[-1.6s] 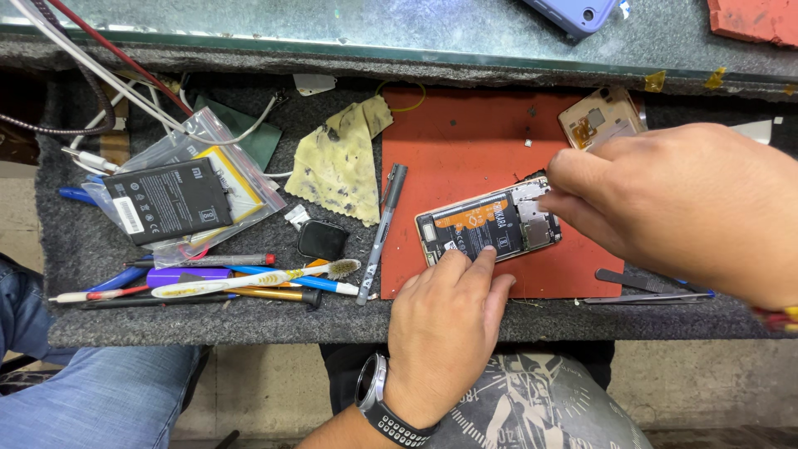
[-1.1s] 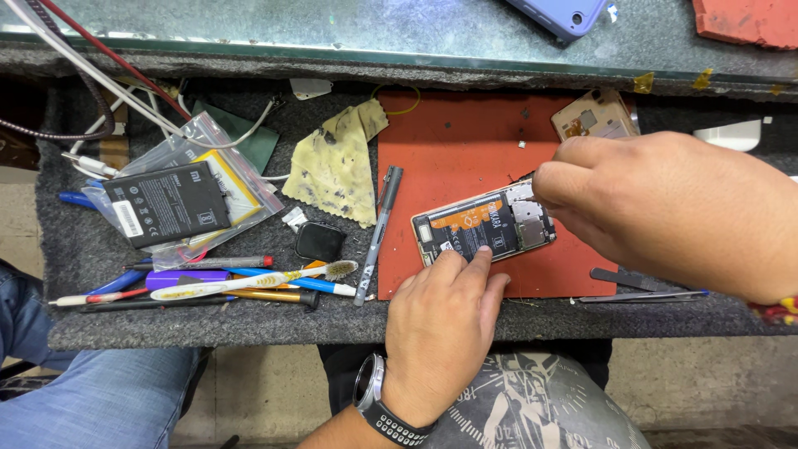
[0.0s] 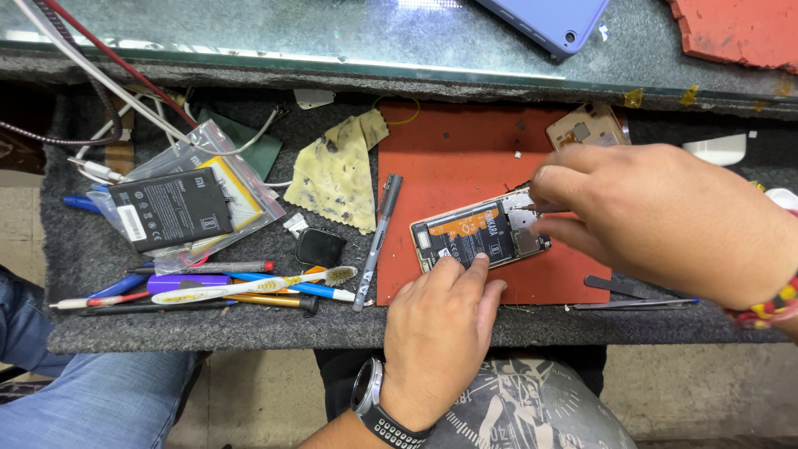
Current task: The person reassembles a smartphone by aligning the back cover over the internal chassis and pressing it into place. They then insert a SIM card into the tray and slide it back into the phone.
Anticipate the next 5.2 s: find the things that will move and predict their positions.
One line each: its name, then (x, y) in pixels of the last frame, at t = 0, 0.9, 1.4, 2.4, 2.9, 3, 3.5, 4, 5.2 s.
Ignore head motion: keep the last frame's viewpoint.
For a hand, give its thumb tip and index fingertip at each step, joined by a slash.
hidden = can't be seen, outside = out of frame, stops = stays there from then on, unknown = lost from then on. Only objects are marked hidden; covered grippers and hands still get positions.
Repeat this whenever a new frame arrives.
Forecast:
gold phone back cover: (589, 132) (589, 132) (589, 132) (604, 173) (548, 208) (551, 208) (545, 211) (538, 214) (552, 212)
precision screwdriver: (536, 207) (610, 216) (739, 261) (714, 268) (700, 271) (700, 271) (700, 271) hidden hidden
left hand: (501, 291)/(485, 259) (504, 290)/(487, 260) (517, 289)/(502, 270) (521, 290)/(507, 266) (519, 295)/(485, 237) (516, 296)/(480, 236) (529, 303)/(470, 224) (543, 309)/(550, 269) (538, 296)/(495, 218)
right hand: (542, 227)/(556, 202) (589, 236)/(608, 212) (724, 270)/(739, 259) (632, 206)/(633, 203) (534, 267)/(537, 261) (529, 266)/(532, 261) (518, 267)/(522, 256) (587, 276)/(580, 281) (596, 254)/(591, 244)

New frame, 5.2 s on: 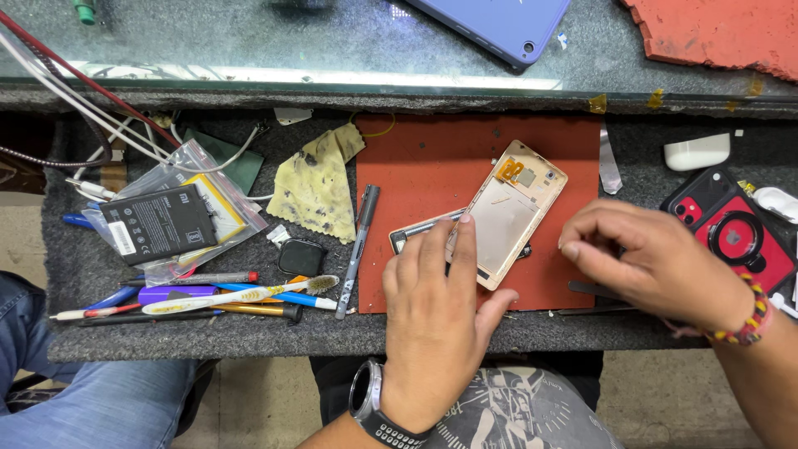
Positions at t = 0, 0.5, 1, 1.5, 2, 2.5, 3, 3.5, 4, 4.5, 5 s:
gold phone back cover: (506, 215) (508, 220) (509, 218) (511, 218) (513, 219) (512, 217) (513, 218) (515, 219) (516, 221) (518, 222) (487, 208)
left hand: (509, 297)/(462, 220) (486, 290)/(482, 223) (487, 292)/(485, 228) (485, 292)/(489, 233) (485, 293)/(494, 234) (483, 294)/(493, 235) (484, 294)/(494, 235) (481, 296)/(498, 239) (477, 296)/(502, 241) (482, 298)/(503, 244) (479, 289)/(450, 223)
right hand: (571, 254)/(566, 244) (554, 247)/(548, 229) (556, 251)/(538, 231) (551, 255)/(541, 238) (547, 252)/(547, 237) (549, 252)/(544, 235) (548, 255)/(549, 243) (547, 254)/(550, 241) (546, 257)/(535, 241) (546, 257)/(545, 244) (558, 247)/(555, 235)

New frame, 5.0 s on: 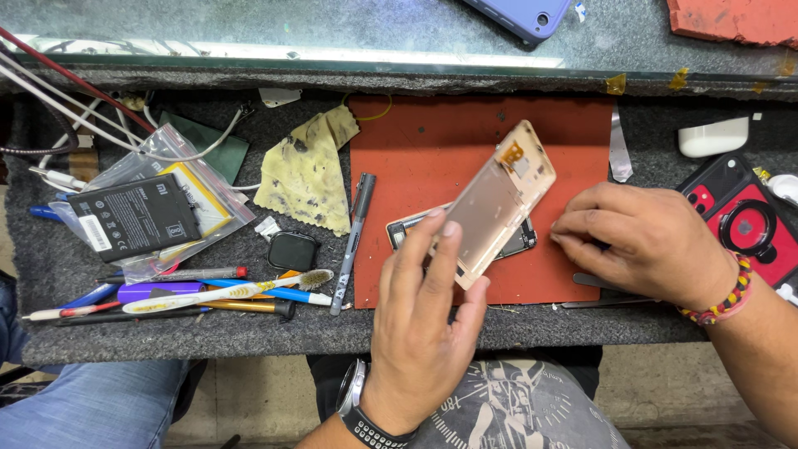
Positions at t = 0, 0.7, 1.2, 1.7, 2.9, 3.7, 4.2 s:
left hand: (481, 288)/(451, 221) (473, 283)/(427, 217) (477, 287)/(436, 220) (478, 288)/(440, 220) (482, 290)/(453, 221) (487, 295)/(469, 227) (488, 295)/(471, 227)
right hand: (564, 240)/(561, 228) (547, 244)/(546, 229) (556, 245)/(550, 229) (561, 237)/(553, 221) (550, 245)/(544, 228) (546, 239)/(525, 220) (543, 240)/(525, 223)

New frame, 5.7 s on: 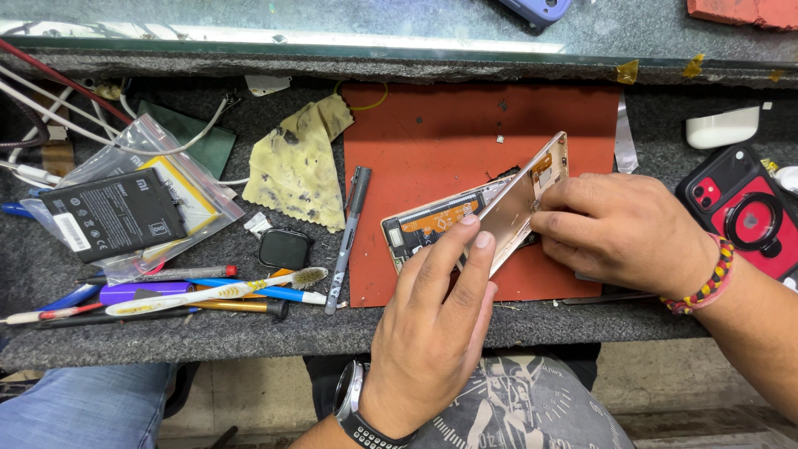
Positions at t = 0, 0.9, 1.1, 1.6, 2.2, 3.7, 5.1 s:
right hand: (547, 235)/(541, 223) (546, 247)/(521, 223) (544, 247)/(527, 225) (537, 248)/(538, 232) (544, 249)/(534, 231) (561, 228)/(556, 216) (554, 223)/(564, 208)

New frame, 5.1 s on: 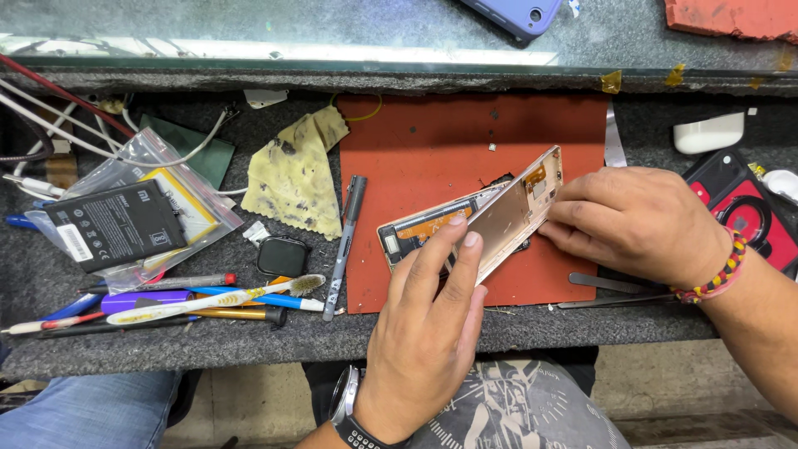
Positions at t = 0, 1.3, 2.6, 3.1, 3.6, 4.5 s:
gold phone back cover: (505, 218) (502, 220) (503, 218) (480, 222) (462, 220) (447, 201)
left hand: (483, 298)/(472, 228) (478, 291)/(464, 224) (472, 292)/(465, 213) (434, 291)/(424, 208) (396, 273)/(403, 219) (379, 254)/(383, 203)
right hand: (546, 226)/(556, 211) (544, 240)/(551, 221) (553, 210)/(556, 195) (523, 216)/(519, 200) (516, 236)/(507, 227) (493, 209)/(487, 200)

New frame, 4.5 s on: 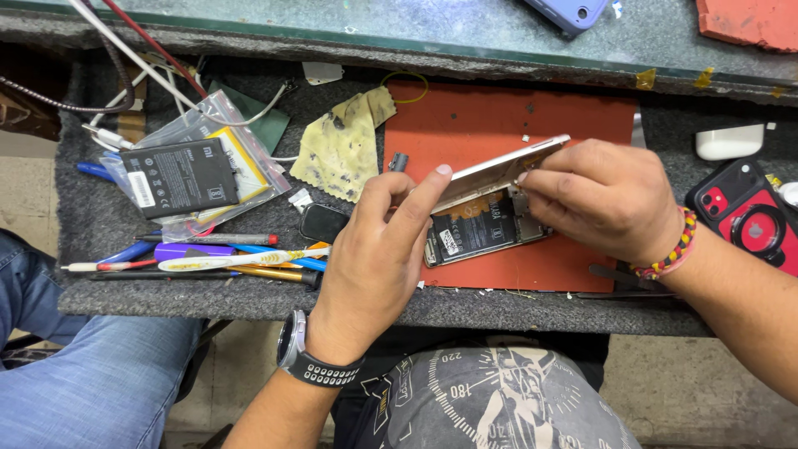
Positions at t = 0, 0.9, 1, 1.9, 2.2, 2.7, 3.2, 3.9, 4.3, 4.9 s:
gold phone back cover: (494, 177) (512, 190) (507, 194) (497, 207) (497, 208) (494, 208) (495, 208) (491, 212) stops
left hand: (424, 222)/(442, 167) (425, 233)/(470, 181) (431, 238)/(473, 190) (463, 255)/(457, 213) (464, 256)/(459, 216) (464, 256)/(460, 216) (464, 257)/(461, 216) (461, 266)/(467, 228) (462, 273)/(473, 237) (469, 273)/(461, 248)
right hand: (532, 192)/(529, 180) (549, 222)/(546, 212) (546, 229)/(545, 221) (529, 249)/(531, 239) (522, 251)/(531, 243) (521, 255)/(527, 242) (538, 269)/(528, 246) (569, 235)/(572, 217) (553, 261)/(560, 208) (545, 250)/(551, 211)

